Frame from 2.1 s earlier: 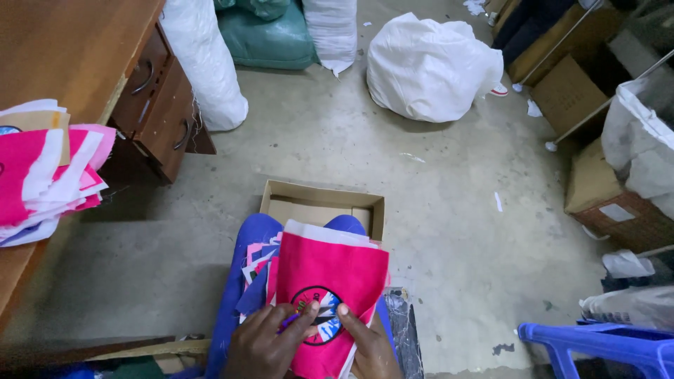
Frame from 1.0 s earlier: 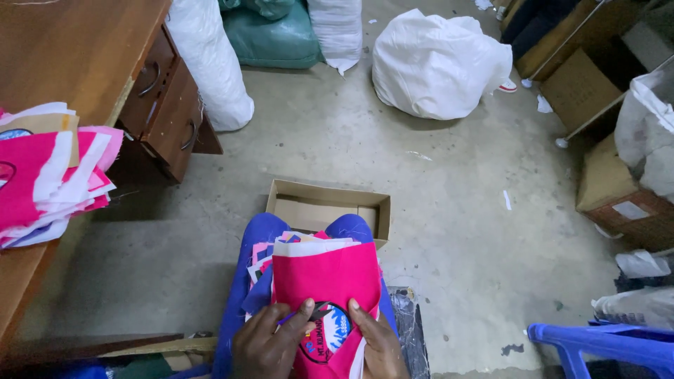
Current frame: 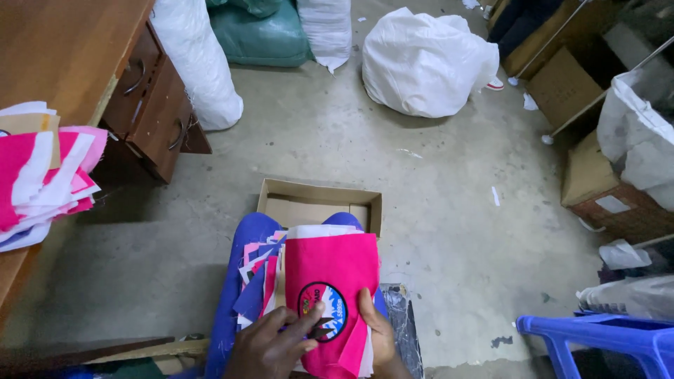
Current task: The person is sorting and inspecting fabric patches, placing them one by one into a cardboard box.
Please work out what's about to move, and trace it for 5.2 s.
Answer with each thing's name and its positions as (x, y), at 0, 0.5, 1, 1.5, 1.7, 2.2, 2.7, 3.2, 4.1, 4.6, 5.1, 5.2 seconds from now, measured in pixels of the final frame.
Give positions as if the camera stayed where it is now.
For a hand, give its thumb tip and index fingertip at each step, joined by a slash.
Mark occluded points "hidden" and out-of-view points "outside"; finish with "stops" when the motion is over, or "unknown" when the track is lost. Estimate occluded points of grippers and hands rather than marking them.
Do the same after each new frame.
right hand: (366, 288)/(310, 292) (376, 295)/(307, 300) (376, 293)/(313, 292) (377, 290)/(311, 291) (377, 292)/(313, 297) (376, 292)/(314, 297) (376, 292)/(314, 293) (376, 292)/(316, 297) (373, 290)/(317, 286) (374, 292)/(317, 288) (384, 287)/(320, 287) (386, 286)/(324, 282)

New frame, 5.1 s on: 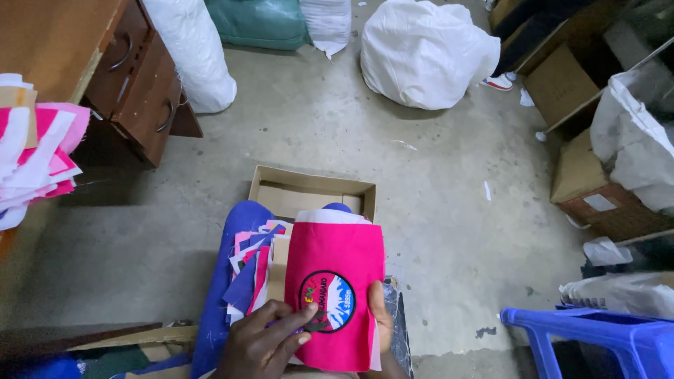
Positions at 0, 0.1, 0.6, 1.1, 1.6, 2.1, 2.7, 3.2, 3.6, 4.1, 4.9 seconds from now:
pink fabric piece with round embroidered logo: (334, 290) (334, 287) (328, 286) (320, 288) (323, 288) (320, 292) (319, 290) (318, 291) (325, 289) (313, 269) (306, 268)
small purple-handled thread snips: (294, 323) (294, 328) (293, 325) (296, 321) (297, 323) (294, 324) (291, 322) (293, 323) (289, 324) (280, 308) (288, 309)
left hand: (306, 334)/(311, 304) (306, 346)/(308, 311) (307, 342)/(307, 311) (295, 337)/(309, 317) (306, 345)/(314, 317) (301, 345)/(314, 318) (304, 339)/(311, 315) (304, 340)/(310, 314) (304, 340)/(307, 314) (295, 316)/(297, 289) (304, 316)/(302, 289)
right hand: (380, 283)/(314, 281) (382, 282)/(319, 276) (382, 278)/(327, 265) (372, 272)/(321, 264) (372, 273)/(321, 268) (369, 276)/(318, 272) (368, 276)/(316, 270) (368, 276)/(318, 271) (374, 278)/(324, 268) (390, 297)/(325, 262) (337, 288)/(337, 263)

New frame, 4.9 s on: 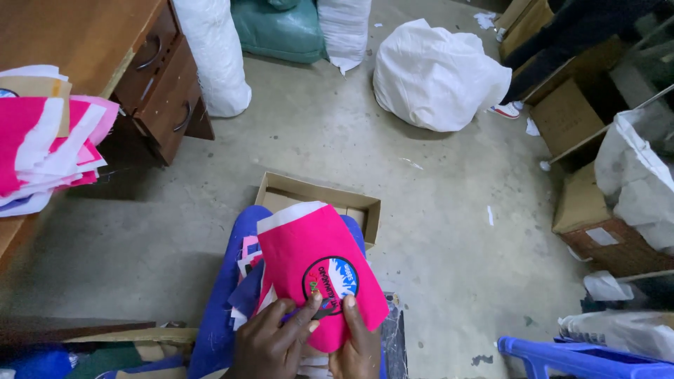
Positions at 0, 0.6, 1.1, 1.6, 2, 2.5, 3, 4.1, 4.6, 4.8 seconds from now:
pink fabric piece with round embroidered logo: (321, 274) (326, 274) (321, 276) (325, 275) (328, 275) (326, 275) (326, 279) (288, 315) (261, 337) (261, 337)
pink fabric piece with round embroidered logo: (19, 142) (19, 142) (19, 142) (19, 142) (19, 142) (19, 142) (19, 142) (19, 142) (19, 142) outside
small purple-handled thread snips: (301, 313) (304, 315) (303, 314) (302, 313) (304, 313) (303, 313) (305, 315) hidden hidden outside
left hand: (316, 322)/(317, 294) (318, 327)/(319, 297) (318, 318)/(318, 298) (316, 320)/(319, 298) (314, 322)/(322, 296) (316, 327)/(323, 295) (313, 321)/(325, 300) (276, 303)/(281, 269) (1, 201)/outside outside

